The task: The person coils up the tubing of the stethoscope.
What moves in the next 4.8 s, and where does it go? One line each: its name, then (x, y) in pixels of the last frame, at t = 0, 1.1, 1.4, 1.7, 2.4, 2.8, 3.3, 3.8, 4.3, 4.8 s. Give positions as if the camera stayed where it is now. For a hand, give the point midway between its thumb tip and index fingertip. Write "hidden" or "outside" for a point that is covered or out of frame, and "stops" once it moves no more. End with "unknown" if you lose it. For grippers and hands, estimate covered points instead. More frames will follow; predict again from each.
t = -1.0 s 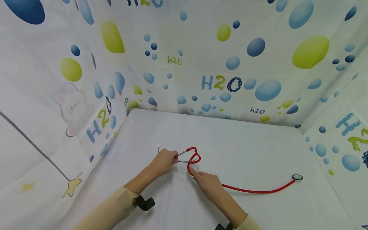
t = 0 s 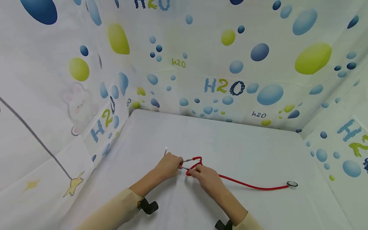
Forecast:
red stethoscope: (194, 165) (201, 176) (204, 175) (205, 176) (205, 169) (205, 168) (205, 166) (202, 166) (199, 161) (197, 154)
left hand: (176, 167) (184, 174) (189, 173) (189, 173) (188, 166) (187, 165) (188, 164) (184, 164) (182, 160) (181, 155)
right hand: (188, 175) (191, 165) (195, 163) (200, 164) (204, 168) (206, 172) (209, 171) (209, 175) (209, 174) (206, 174)

